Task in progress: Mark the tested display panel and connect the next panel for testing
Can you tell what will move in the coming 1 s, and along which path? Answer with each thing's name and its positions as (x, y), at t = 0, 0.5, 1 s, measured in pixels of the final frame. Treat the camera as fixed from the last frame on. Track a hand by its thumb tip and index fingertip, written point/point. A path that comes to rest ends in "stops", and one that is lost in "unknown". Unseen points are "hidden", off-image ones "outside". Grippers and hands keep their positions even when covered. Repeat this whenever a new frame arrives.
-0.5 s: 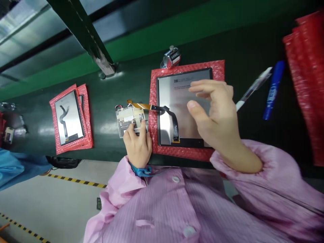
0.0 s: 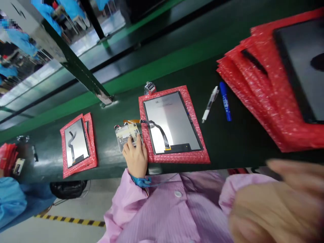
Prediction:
left hand: (142, 144)/(139, 135) (168, 156)/(157, 139) (173, 162)/(160, 146)

